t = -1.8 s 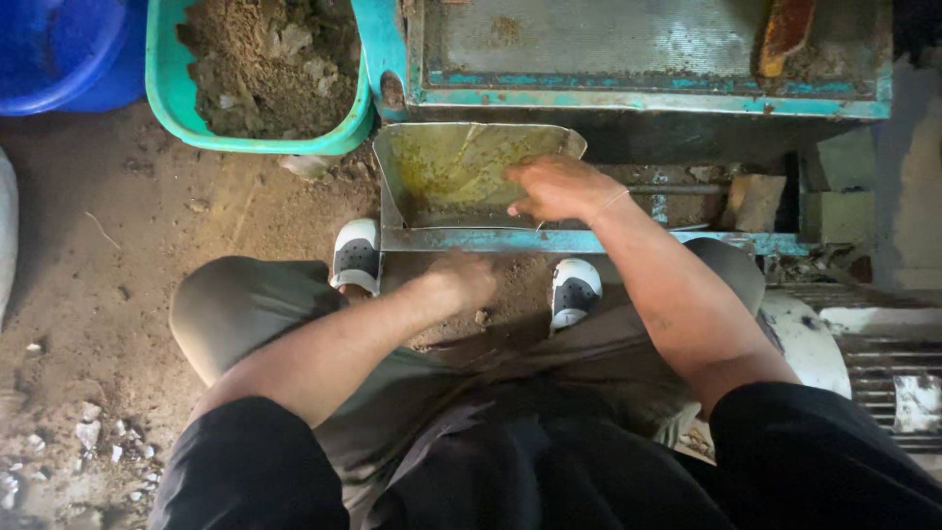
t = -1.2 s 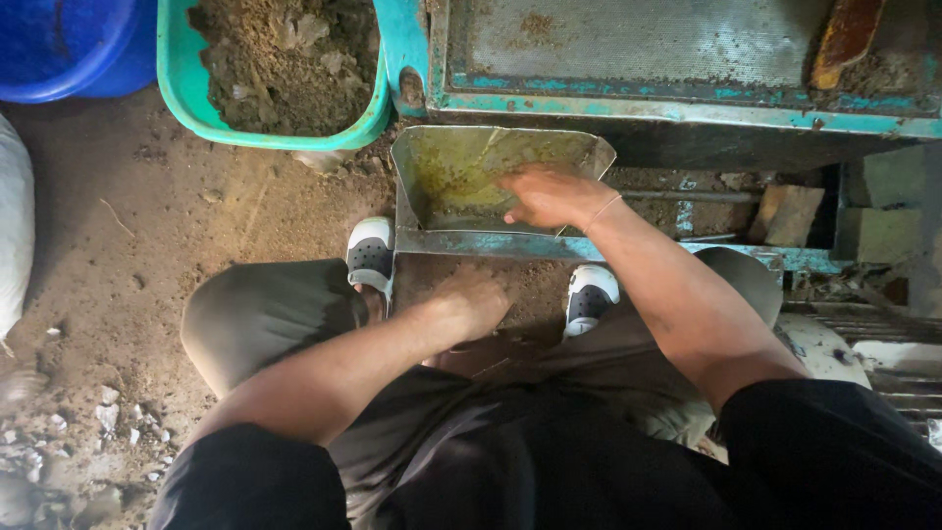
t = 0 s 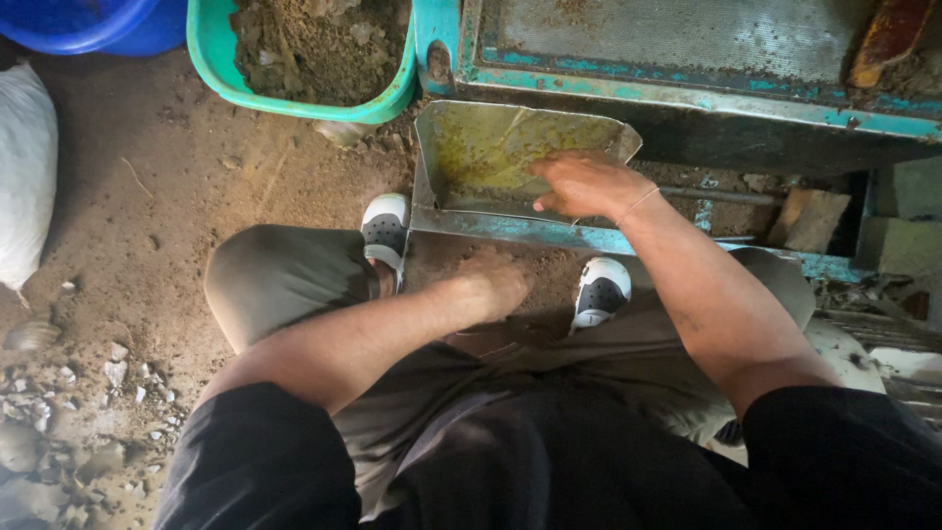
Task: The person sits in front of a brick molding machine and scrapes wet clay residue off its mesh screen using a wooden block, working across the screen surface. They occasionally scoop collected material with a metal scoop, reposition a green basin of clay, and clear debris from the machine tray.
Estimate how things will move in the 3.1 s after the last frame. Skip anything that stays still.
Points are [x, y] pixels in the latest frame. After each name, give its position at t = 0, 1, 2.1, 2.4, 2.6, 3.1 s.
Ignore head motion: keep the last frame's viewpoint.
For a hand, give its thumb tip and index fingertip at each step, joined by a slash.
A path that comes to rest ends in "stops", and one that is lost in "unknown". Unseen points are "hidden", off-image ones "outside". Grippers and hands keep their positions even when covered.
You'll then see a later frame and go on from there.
wooden scraper block: [889, 40] [889, 40] [889, 40] [863, 8] [852, 6] outside
left hand: [512, 296]/[518, 286] [509, 300]/[524, 290] [550, 279]/[562, 266] [548, 287]/[557, 275] stops

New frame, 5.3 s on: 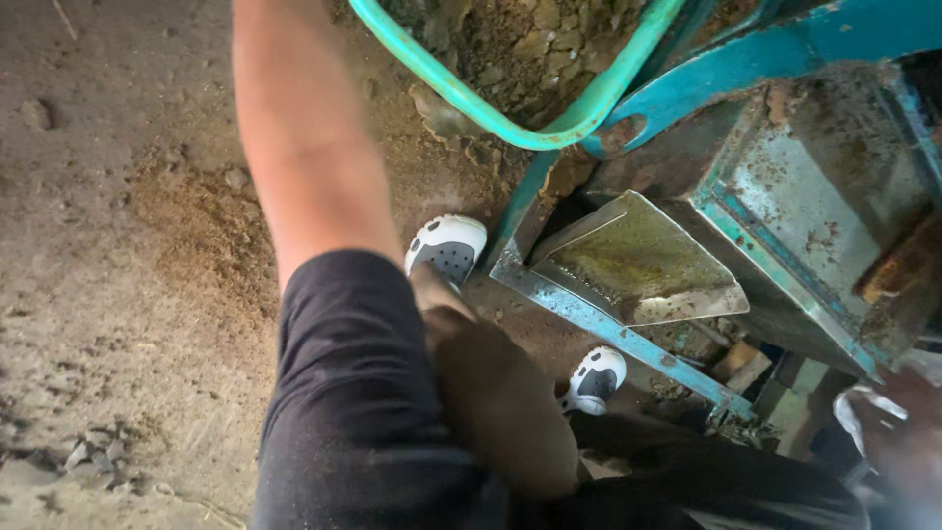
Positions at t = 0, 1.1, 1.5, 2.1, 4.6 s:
green basin of clay: [515, 52] [515, 52] [515, 52] [515, 52] outside
round blue basin: hidden [159, 198] [158, 182] [147, 132] [613, 56]

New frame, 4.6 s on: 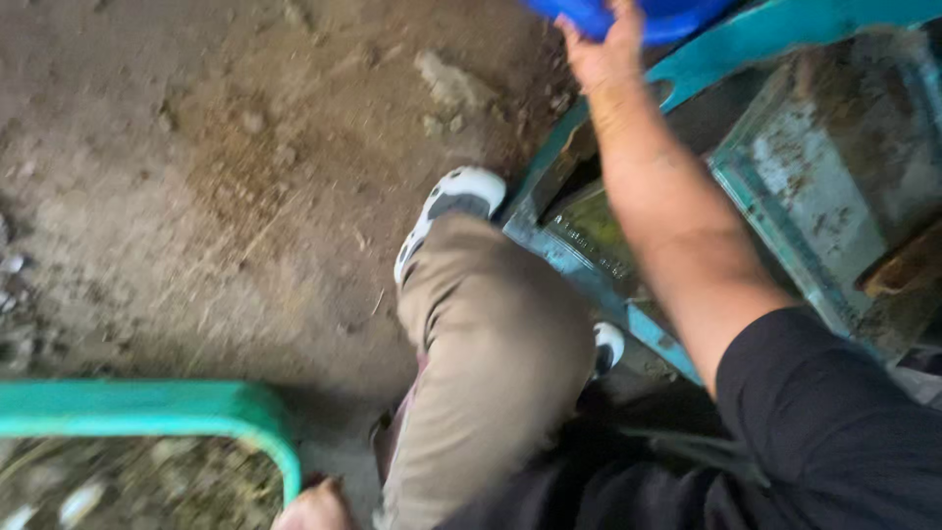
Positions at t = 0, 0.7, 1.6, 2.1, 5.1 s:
wooden scraper block: [901, 266] hidden [877, 348] [858, 278] [899, 279]
green basin of clay: [147, 471] [59, 523] [141, 509] stops
right hand: outside [611, 54]/[577, 68] outside/[933, 357] [914, 273]/[898, 286] unknown

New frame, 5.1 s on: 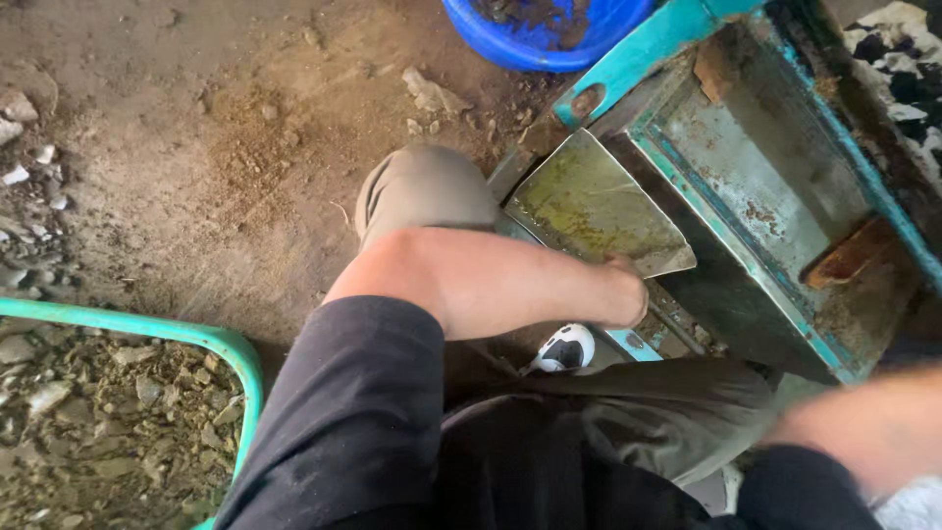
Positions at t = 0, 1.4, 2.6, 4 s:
round blue basin: [545, 26] [545, 26] [538, 19] outside
left hand: [609, 309]/[610, 306] [567, 132]/[563, 118] [513, 10]/outside [552, 347]/[566, 337]

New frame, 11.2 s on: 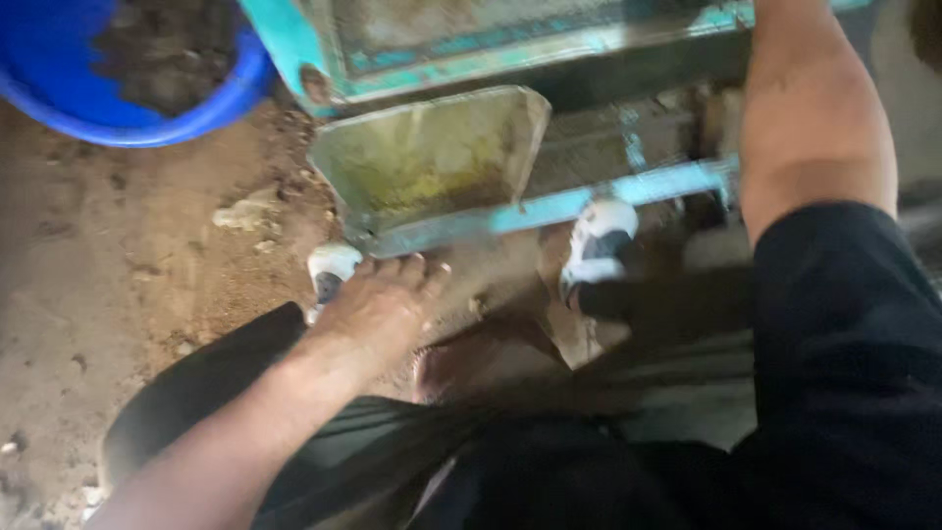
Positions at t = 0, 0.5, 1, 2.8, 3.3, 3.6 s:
left hand: [416, 328]/[440, 266] [388, 365]/[433, 266] [386, 378]/[431, 273] [388, 375]/[425, 262] [379, 303]/[414, 255] [381, 298]/[418, 249]

